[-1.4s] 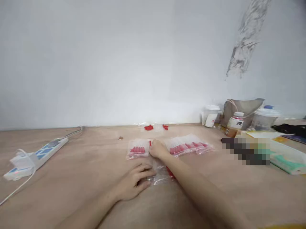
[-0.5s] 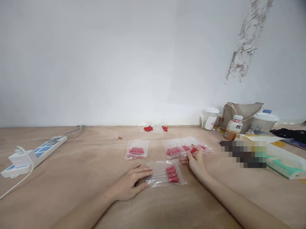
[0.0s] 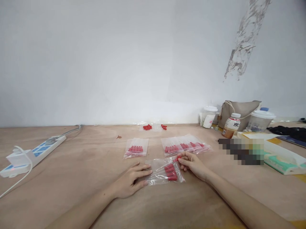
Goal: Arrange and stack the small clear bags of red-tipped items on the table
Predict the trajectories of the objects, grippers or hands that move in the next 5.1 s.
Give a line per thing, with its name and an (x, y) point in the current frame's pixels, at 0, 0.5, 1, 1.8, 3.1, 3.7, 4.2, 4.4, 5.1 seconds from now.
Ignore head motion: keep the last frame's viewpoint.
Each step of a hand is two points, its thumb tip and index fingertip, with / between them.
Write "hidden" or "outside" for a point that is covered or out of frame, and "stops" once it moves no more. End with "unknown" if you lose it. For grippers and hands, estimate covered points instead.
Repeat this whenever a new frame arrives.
red-tipped clear dropper: (174, 160) (163, 166) hidden hidden hidden hidden hidden hidden hidden
clear bag of red-tipped droppers: (164, 172) (164, 172) (164, 173) (156, 164) (157, 150) (155, 149) stops
clear bag of red-tipped droppers: (136, 147) (136, 147) (136, 147) (132, 145) (128, 148) stops
left hand: (148, 183)/(154, 171) (147, 182)/(154, 170) (146, 182)/(153, 171) (141, 155)/(143, 152) (148, 158)/(150, 157) (149, 158)/(150, 159) (147, 157)/(147, 159) (147, 157)/(148, 159) (133, 156)/(137, 146)
right hand: (179, 159)/(179, 158) (172, 161)/(170, 162) (178, 168)/(175, 171) (168, 159)/(163, 159) (168, 154)/(167, 156) (157, 156)/(157, 158) (153, 156)/(155, 158) (163, 154)/(163, 156) (160, 157)/(156, 154)

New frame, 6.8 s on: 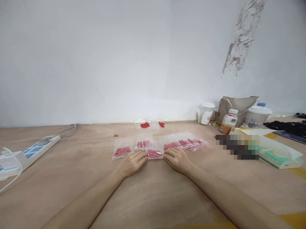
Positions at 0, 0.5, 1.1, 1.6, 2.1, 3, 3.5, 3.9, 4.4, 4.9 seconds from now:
clear bag of red-tipped droppers: (143, 142) (143, 142) (143, 142) (143, 142) (143, 142) (143, 142) (138, 143) (123, 150) stops
clear bag of red-tipped droppers: (154, 151) (156, 151) (156, 152) (158, 151) (158, 144) (140, 139) (140, 137) (129, 141) stops
clear bag of red-tipped droppers: (122, 148) (122, 148) (122, 148) (122, 148) (122, 147) (139, 166) (152, 163) (154, 155) (152, 152) (150, 152)
left hand: (145, 159)/(149, 157) (150, 159)/(151, 160) (152, 160)/(154, 160) (152, 159)/(151, 161) (139, 152)/(141, 143) (163, 187)/(167, 174) (148, 148)/(151, 144) (142, 160)/(146, 153) (143, 162)/(146, 161) (144, 160)/(145, 161)
right hand: (165, 156)/(164, 158) (163, 156)/(162, 157) (159, 161)/(158, 159) (167, 156)/(170, 157) (162, 151)/(162, 152) (149, 147)/(148, 147) (153, 183)/(151, 165) (161, 162)/(155, 159) (161, 165)/(160, 158) (149, 158)/(148, 159)

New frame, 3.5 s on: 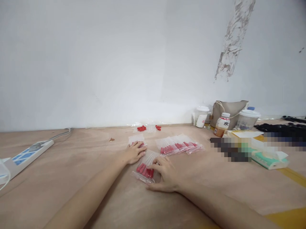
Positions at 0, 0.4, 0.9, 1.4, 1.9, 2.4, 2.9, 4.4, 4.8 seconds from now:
clear bag of red-tipped droppers: (135, 147) (120, 154) stops
clear bag of red-tipped droppers: (137, 141) (126, 146) stops
clear bag of red-tipped droppers: (147, 167) (149, 159) (149, 157) (147, 156) (149, 155) (149, 155) (148, 156) (148, 155) (153, 149)
left hand: (145, 152)/(147, 148) (139, 164)/(143, 157) (140, 166)/(143, 165) (141, 164)/(142, 165) (142, 164)/(143, 165) (140, 162)/(142, 163) (144, 164)/(148, 163) (141, 161)/(145, 160) (136, 156)/(138, 148)
right hand: (149, 187)/(148, 169) (158, 165)/(152, 163) (157, 169)/(156, 162) (145, 163)/(145, 163) (154, 163)/(152, 162) (159, 160)/(157, 161) (157, 160)/(154, 162) (158, 159)/(155, 162) (163, 153)/(161, 155)

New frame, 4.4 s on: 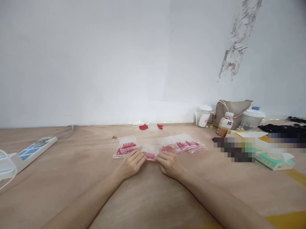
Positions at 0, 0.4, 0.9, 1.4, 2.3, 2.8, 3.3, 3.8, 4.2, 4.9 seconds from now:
clear bag of red-tipped droppers: (121, 152) (121, 152) (117, 150) (111, 152) (107, 155) stops
clear bag of red-tipped droppers: (128, 143) (127, 142) (118, 143) (115, 145) (112, 147) stops
clear bag of red-tipped droppers: (150, 153) (155, 147) (139, 145) (128, 147) stops
clear bag of red-tipped droppers: (167, 145) (167, 145) (167, 145) (167, 146) (154, 152) stops
left hand: (143, 159)/(146, 158) (138, 154)/(140, 146) (120, 152)/(123, 146) (118, 153)/(122, 146) (148, 166)/(150, 158) (146, 162)/(151, 160) (145, 160)/(147, 161) (147, 159)/(146, 162) (149, 160)/(150, 160) (150, 158)/(150, 161)
right hand: (160, 158)/(157, 161) (165, 152)/(162, 154) (148, 149)/(145, 150) (175, 155)/(167, 148) (166, 156)/(163, 156) (165, 157)/(163, 160) (168, 156)/(165, 159) (161, 158)/(159, 159) (154, 159)/(153, 160) (163, 154)/(163, 155)

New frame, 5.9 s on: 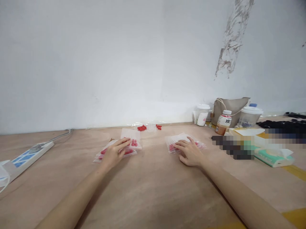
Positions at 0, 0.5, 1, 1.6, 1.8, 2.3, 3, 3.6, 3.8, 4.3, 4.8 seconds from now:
clear bag of red-tipped droppers: (131, 139) (124, 148) stops
clear bag of red-tipped droppers: (175, 144) (168, 148) (157, 152) (156, 152) (155, 152) (154, 151) (153, 151) (152, 154) (152, 153) (155, 153) (148, 147)
left hand: (126, 147)/(132, 142) (144, 167)/(148, 153) (149, 161)/(153, 155) (150, 162)/(152, 156) (146, 160)/(151, 158) (145, 160)/(145, 162) (147, 160)/(146, 162) (151, 162)/(152, 164) (149, 162)/(153, 161) (147, 161)/(150, 161) (138, 152)/(141, 153)
right hand: (181, 155)/(173, 146) (167, 154)/(161, 154) (164, 168)/(161, 154) (164, 154)/(161, 156) (164, 160)/(160, 157) (167, 156)/(165, 158) (164, 156)/(163, 158) (158, 161)/(157, 164) (161, 159)/(159, 161) (165, 157)/(165, 160) (176, 152)/(176, 149)

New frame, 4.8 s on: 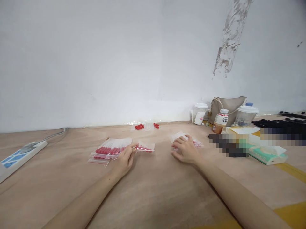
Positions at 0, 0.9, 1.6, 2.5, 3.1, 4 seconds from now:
clear bag of red-tipped droppers: (145, 146) (123, 147) stops
clear bag of red-tipped droppers: (179, 141) (155, 150) (153, 150) stops
left hand: (134, 152)/(137, 153) (149, 167)/(153, 154) (148, 160)/(150, 157) (149, 160)/(152, 159) (149, 160)/(152, 159) (145, 158)/(147, 159)
right hand: (173, 151)/(173, 148) (160, 161)/(156, 150) (165, 156)/(159, 155) (161, 156)/(156, 155) (159, 154)/(160, 155) (164, 153)/(163, 156)

